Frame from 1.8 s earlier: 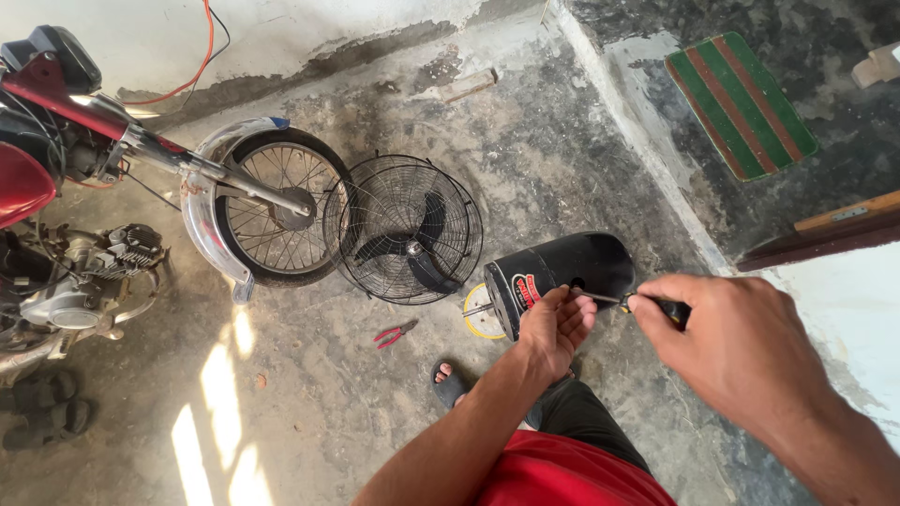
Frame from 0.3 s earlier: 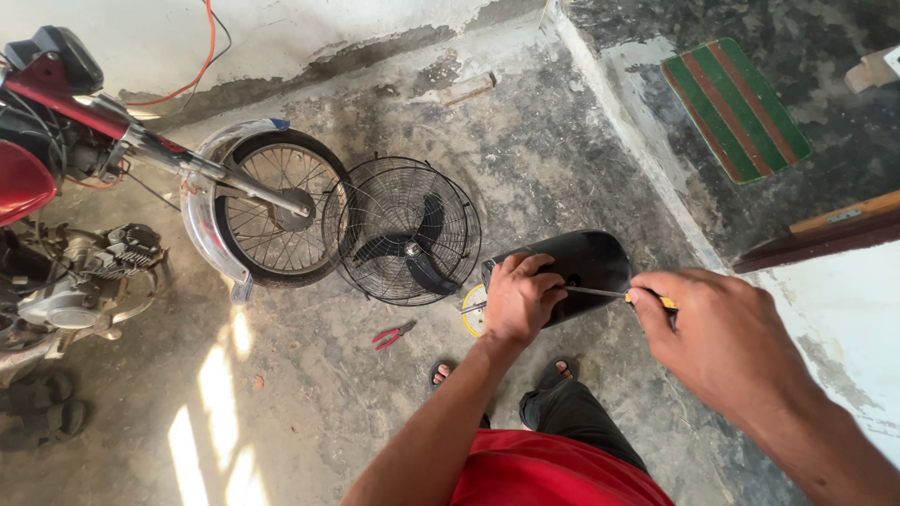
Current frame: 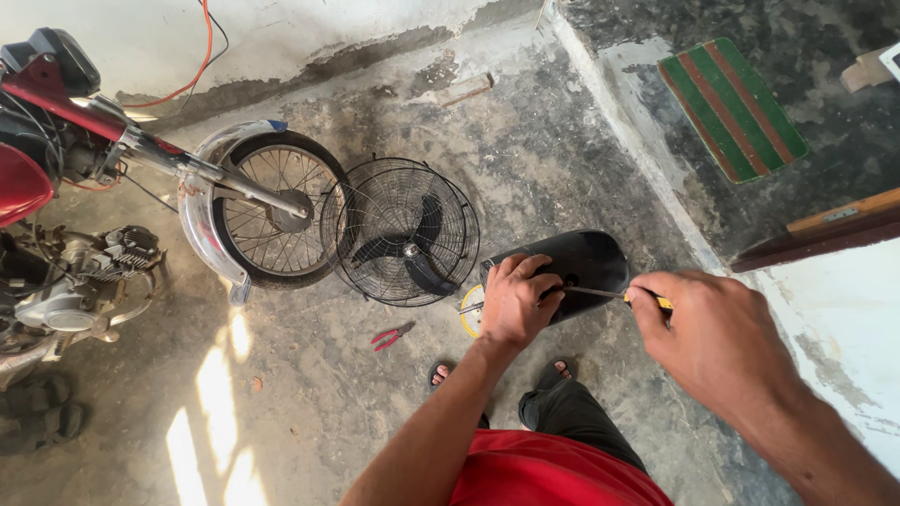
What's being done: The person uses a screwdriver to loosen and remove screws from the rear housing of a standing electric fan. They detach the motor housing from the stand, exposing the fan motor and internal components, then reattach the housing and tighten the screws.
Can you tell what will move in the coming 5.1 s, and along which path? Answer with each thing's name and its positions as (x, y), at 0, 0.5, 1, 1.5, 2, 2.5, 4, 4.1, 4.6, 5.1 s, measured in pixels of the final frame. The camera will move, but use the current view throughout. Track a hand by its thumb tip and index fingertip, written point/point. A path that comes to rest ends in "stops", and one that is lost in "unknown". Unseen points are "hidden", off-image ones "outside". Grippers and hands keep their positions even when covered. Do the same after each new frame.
right hand: (629, 292)/(642, 285) (630, 294)/(642, 290) (629, 293)/(640, 286) (627, 285)/(639, 281) (627, 304)/(621, 287) (637, 302)/(638, 284) (639, 295)/(649, 293) (638, 296)/(650, 295) (635, 316)/(626, 294) (644, 290)/(652, 280)

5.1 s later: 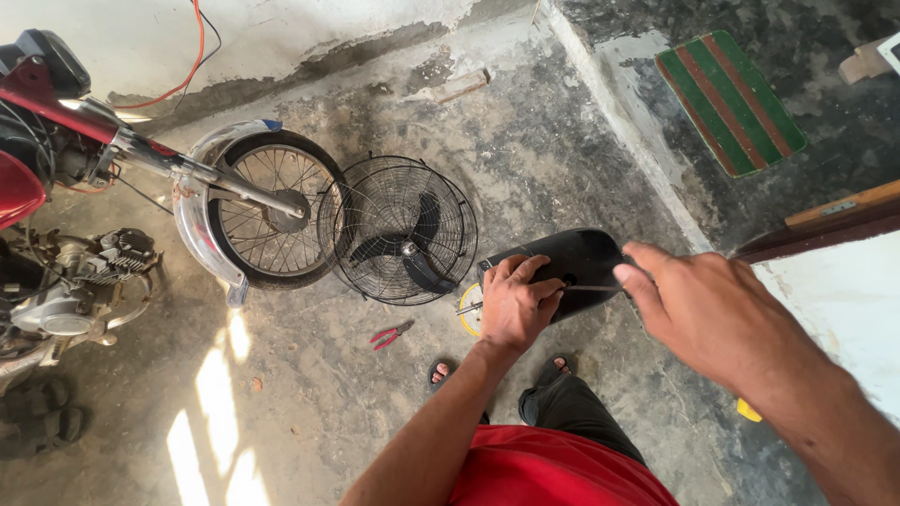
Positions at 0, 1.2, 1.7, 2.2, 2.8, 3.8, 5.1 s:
left hand: (557, 297)/(561, 284) (553, 298)/(559, 279) (553, 296)/(557, 283) (558, 297)/(551, 283) (556, 292)/(554, 279) (549, 288)/(550, 275) (554, 302)/(517, 246)
right hand: (641, 289)/(649, 279) (623, 295)/(624, 284) (635, 295)/(641, 276) (633, 297)/(633, 271) (628, 292)/(645, 288) (638, 283)/(646, 282) (634, 302)/(634, 280)

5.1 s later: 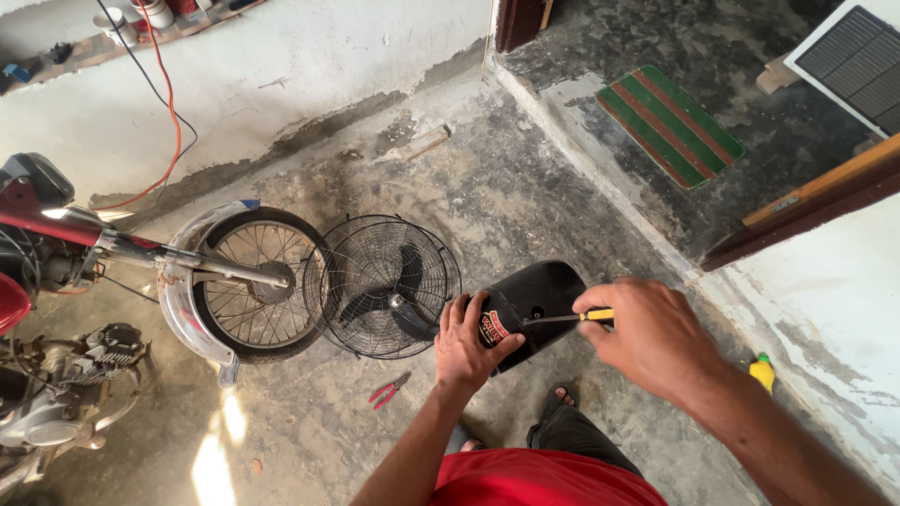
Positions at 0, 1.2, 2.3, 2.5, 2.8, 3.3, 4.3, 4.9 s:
yellow and black screwdriver: (578, 316) (566, 315) (575, 326) (583, 319) (581, 320) (563, 330) (620, 363) (608, 384)
left hand: (523, 342)/(483, 294) (522, 342)/(482, 295) (523, 333)/(528, 316) (526, 331)/(531, 320) (526, 327)/(526, 326) (521, 326)/(518, 325) (515, 332)/(499, 296) (522, 329)/(503, 299)
right hand: (584, 332)/(582, 312) (575, 330)/(561, 301) (590, 329)/(579, 285) (597, 326)/(592, 285) (587, 308)/(591, 292) (558, 301)/(562, 296) (669, 372)/(662, 372) (627, 401)/(625, 402)

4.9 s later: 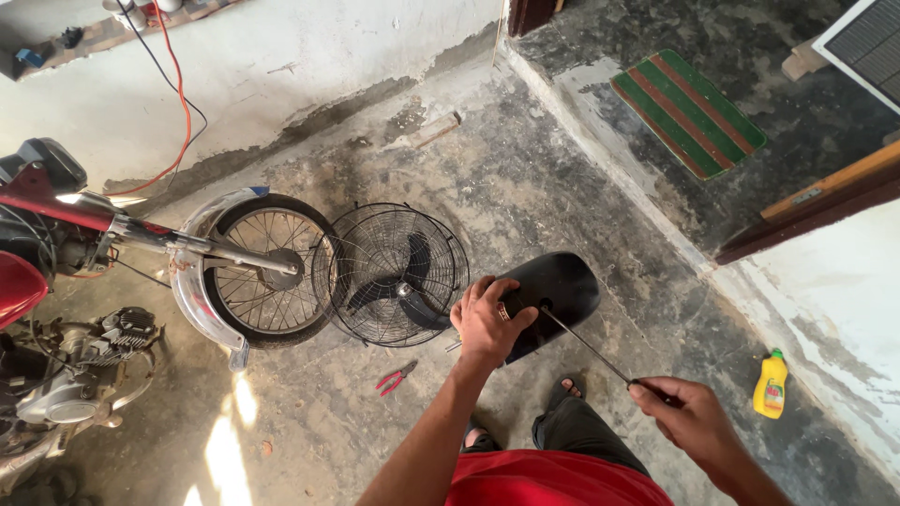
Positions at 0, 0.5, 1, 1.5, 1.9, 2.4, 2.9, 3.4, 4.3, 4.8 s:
yellow and black screwdriver: (619, 374) (623, 369) (620, 367) (614, 362) (610, 369) (602, 362) (567, 367) (578, 312) (550, 294) (553, 286)
left hand: (533, 318)/(514, 287) (539, 320)/(510, 284) (539, 317)/(507, 277) (541, 317)/(507, 277) (543, 315)/(510, 276) (543, 310)/(511, 276) (540, 312)/(511, 279) (541, 312)/(506, 278) (525, 306)/(500, 276) (521, 295)/(518, 283)
right hand: (638, 392)/(635, 392) (634, 389)/(638, 379) (633, 388)/(635, 372) (623, 386)/(623, 366) (621, 391)/(618, 371) (607, 384)/(598, 370) (573, 366)/(567, 400) (558, 343)/(556, 331) (533, 308)/(534, 300) (535, 289)/(531, 294)

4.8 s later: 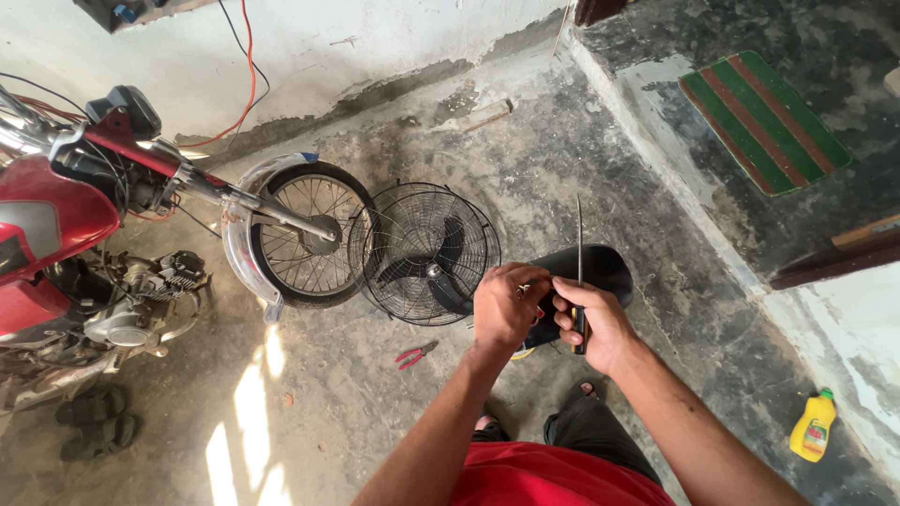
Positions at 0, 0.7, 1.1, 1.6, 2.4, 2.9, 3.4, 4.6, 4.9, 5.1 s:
yellow and black screwdriver: (579, 281) (604, 265) (661, 274) (705, 341) (663, 399) (608, 390) (591, 387) (580, 351) (581, 358) (574, 357)
small dark screw: (525, 287) (557, 263) (630, 297) (701, 389) (647, 426) (589, 406) (574, 409) hidden hidden hidden
left hand: (544, 284)/(543, 272) (551, 266)/(548, 263) (614, 292)/(598, 281) (660, 389)/(643, 373) (603, 422)/(599, 408) (546, 385)/(526, 376) (540, 401)/(514, 411) (537, 400)/(537, 393) (524, 391)/(524, 383) (527, 392)/(528, 380)
right hand: (560, 281)/(555, 286) (566, 270)/(562, 262) (622, 285)/(614, 273) (668, 359)/(657, 347) (637, 409)/(624, 393) (593, 400)/(589, 388) (574, 394)/(570, 386) (561, 354)/(563, 350) (561, 360)/(563, 355) (555, 361)/(557, 357)

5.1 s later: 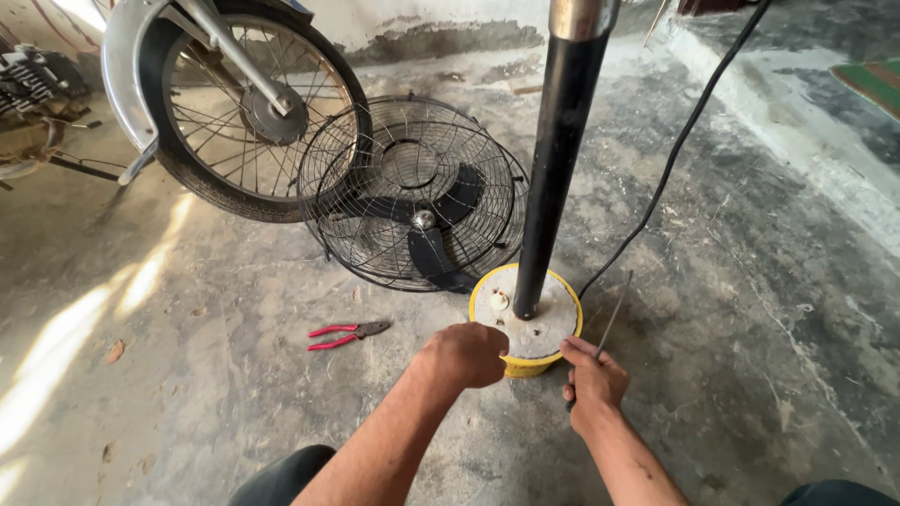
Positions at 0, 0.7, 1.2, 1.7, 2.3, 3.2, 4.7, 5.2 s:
yellow and black screwdriver: (600, 346) (574, 332) (625, 333) (685, 251) (707, 105) (691, 97) hidden hidden
left hand: (493, 366)/(503, 352) (481, 373)/(486, 366) (535, 308)/(544, 288) outside unknown
right hand: (562, 345)/(567, 342) (545, 342)/(548, 336) (613, 324)/(594, 325) (685, 265)/(661, 228) (720, 143)/(687, 122) (693, 147)/(673, 124) unknown

